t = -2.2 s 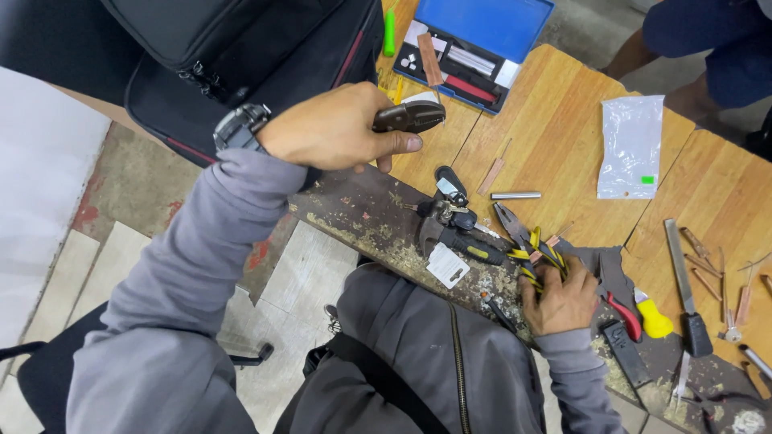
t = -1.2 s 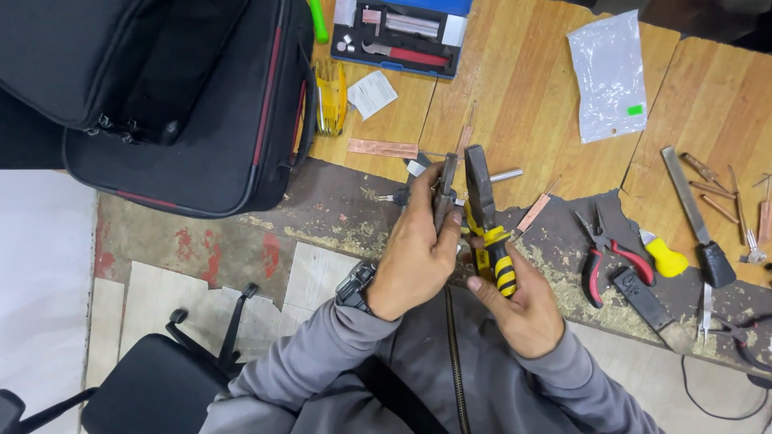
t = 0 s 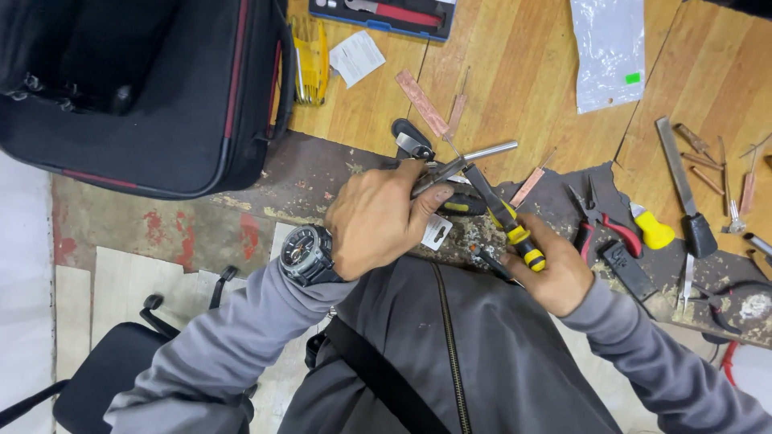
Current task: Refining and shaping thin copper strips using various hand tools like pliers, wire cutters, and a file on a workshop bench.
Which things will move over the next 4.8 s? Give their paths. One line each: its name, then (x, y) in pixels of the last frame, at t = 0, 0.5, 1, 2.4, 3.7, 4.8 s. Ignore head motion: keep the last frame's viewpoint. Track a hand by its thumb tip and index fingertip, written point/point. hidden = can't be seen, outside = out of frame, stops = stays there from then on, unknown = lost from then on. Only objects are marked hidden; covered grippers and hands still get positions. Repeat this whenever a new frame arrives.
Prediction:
gray locking pliers: (432, 180) (433, 188) (436, 196) (377, 90) (445, 187) (454, 188)
yellow and black pliers: (504, 219) (509, 213) (516, 207) (506, 241) (535, 215) (540, 214)
copper-handled pick: (421, 102) (418, 120) (420, 127) (399, 3) (429, 72) (449, 87)
left hand: (444, 185)/(423, 173) (447, 195)/(423, 201) (447, 201)/(422, 216) (401, 108)/(321, 126) (472, 206)/(467, 159) (476, 213)/(474, 173)
right hand: (506, 260)/(509, 222) (526, 250)/(521, 204) (530, 222)/(526, 182) (489, 282)/(489, 274) (541, 243)/(547, 220) (562, 246)/(580, 223)

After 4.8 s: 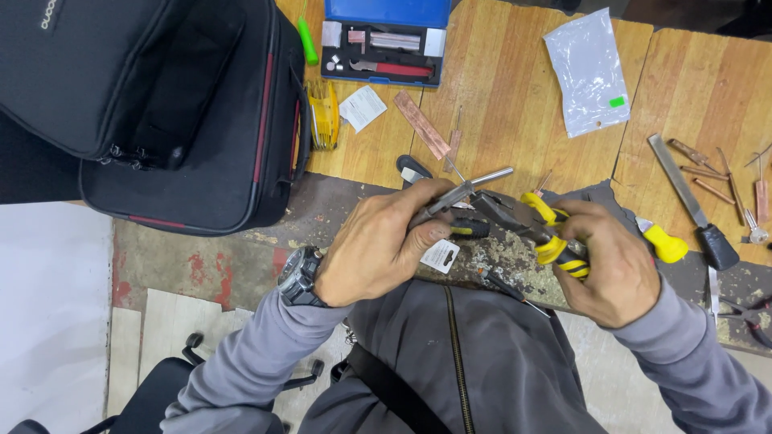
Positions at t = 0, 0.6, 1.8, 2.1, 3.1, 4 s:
gray locking pliers: (434, 206) (445, 201) (430, 182) (439, 186) (425, 184) (425, 197)
yellow and black pliers: (533, 229) (540, 229) (545, 203) (593, 221) (555, 207) (534, 215)
copper-handled pick: (421, 125) (443, 118) (408, 122) (424, 131) (405, 115) (413, 114)
left hand: (449, 224)/(455, 193) (458, 206)/(461, 188) (438, 174)/(448, 145) (452, 178)/(466, 152) (437, 193)/(446, 146) (429, 209)/(442, 172)
right hand: (558, 258)/(569, 234) (564, 262)/(553, 205) (526, 228)/(555, 181) (554, 214)/(590, 173) (557, 247)/(575, 212) (560, 244)/(547, 210)

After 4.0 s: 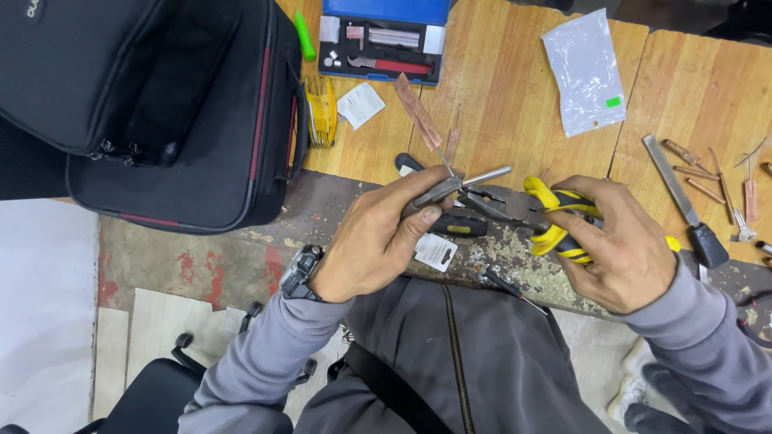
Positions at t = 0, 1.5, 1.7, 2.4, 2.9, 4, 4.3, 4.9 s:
gray locking pliers: (429, 197) (430, 202) (474, 213) (463, 224) (469, 222) (368, 202) (365, 192) (360, 180)
yellow and black pliers: (534, 215) (512, 199) stops
copper-handled pick: (417, 112) (406, 159) (459, 160) hidden hidden (496, 148) (489, 165) (474, 195)
left hand: (434, 208)/(445, 170) (431, 186)/(443, 186) (494, 211)/(491, 203) (474, 268)/(468, 250) (478, 266)/(471, 265) (351, 242)/(350, 269) (349, 217)/(343, 228) (476, 187)/(476, 170)
right hand: (560, 243)/(548, 210) (499, 229)/(523, 194) (476, 250)/(469, 237) (460, 260)/(463, 248) (469, 256)/(474, 242) (516, 168)/(516, 160) (498, 156)/(497, 153) (472, 210)/(484, 173)

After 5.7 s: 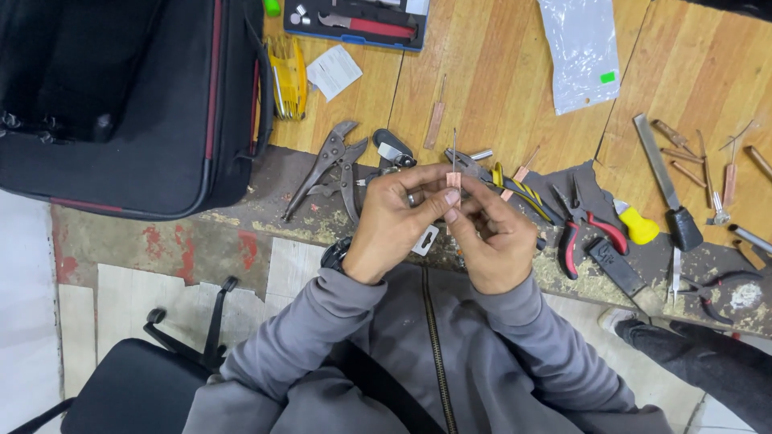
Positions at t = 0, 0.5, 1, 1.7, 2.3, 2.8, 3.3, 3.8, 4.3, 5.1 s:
yellow and black pliers: (498, 183) (498, 183) (498, 183) (498, 183) (493, 188) (520, 204) (516, 208) (505, 192) (490, 206) (467, 221)
copper-handled pick: (454, 187) (450, 186) (449, 187) (453, 194) (391, 183) (371, 172) (373, 179) (360, 131) (399, 168) (348, 117)
left hand: (454, 193)/(454, 168) (452, 193)/(451, 168) (451, 194)/(448, 170) (455, 198)/(451, 170) (401, 187)/(406, 174) (366, 174)/(369, 169) (373, 185)/(375, 177) (314, 113)/(361, 102) (300, 74)/(317, 138) (297, 21)/(307, 75)
right hand: (451, 211)/(466, 179) (445, 213)/(461, 181) (443, 214)/(458, 181) (458, 206)/(454, 182) (493, 226)/(517, 207) (542, 240)/(538, 205) (567, 228)/(547, 200) (549, 231)/(522, 187) (527, 247)/(508, 205) (475, 262)/(476, 233)

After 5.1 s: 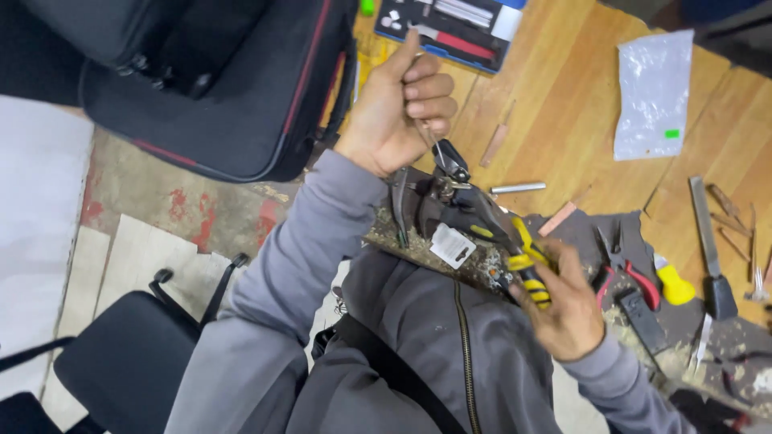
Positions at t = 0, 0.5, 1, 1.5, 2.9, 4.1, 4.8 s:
yellow and black pliers: (513, 245) (490, 257) (488, 256) (524, 226) (578, 171) stops
copper-handled pick: (423, 124) (432, 109) (446, 104) (441, 75) (478, 194) (494, 205) (487, 213)
copper-handled pick: (493, 145) (493, 145) (493, 145) (493, 145) (497, 201) (495, 211) (489, 215)
left hand: (413, 29)/(407, 78) (426, 7)/(414, 60) outside/(429, 52) (382, 27)/(418, 59) (480, 189)/(482, 172) (489, 195)/(501, 182) (477, 199)/(492, 185)
right hand: (512, 286)/(519, 258) (496, 324)/(480, 288) (500, 328)/(463, 283) (501, 275)/(511, 274) (507, 189)/(505, 181) (496, 198)/(507, 190) (488, 199)/(500, 193)

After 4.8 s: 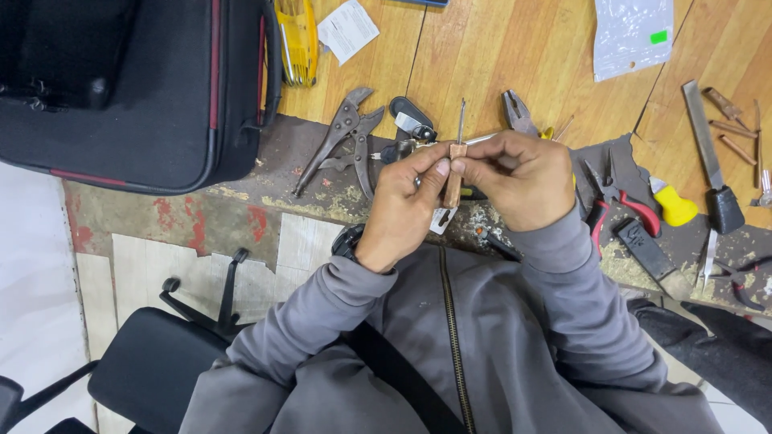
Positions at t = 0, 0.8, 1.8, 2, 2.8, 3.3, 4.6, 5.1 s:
gray locking pliers: (345, 134) (345, 134) (353, 139) (345, 161) (401, 191) (410, 199) (430, 213) (431, 213)
copper-handled pick: (455, 175) (453, 178) (430, 182) (414, 195) (415, 221) (426, 222) (443, 214) (439, 231)
copper-handled pick: (455, 180) (453, 182) (495, 130) stops
left hand: (441, 161)/(456, 142) (445, 164)/(458, 148) (359, 161)/(336, 133) (362, 179)/(350, 167) (402, 232)/(408, 157) (414, 225)/(415, 156) (437, 254)/(440, 175) (434, 254)/(435, 169)
right hand: (453, 159)/(466, 150) (454, 160)/(460, 154) (437, 157)/(435, 150) (419, 170)/(413, 164) (411, 188)/(416, 174) (424, 190)/(431, 182) (457, 191)/(462, 176) (449, 210)/(451, 198)

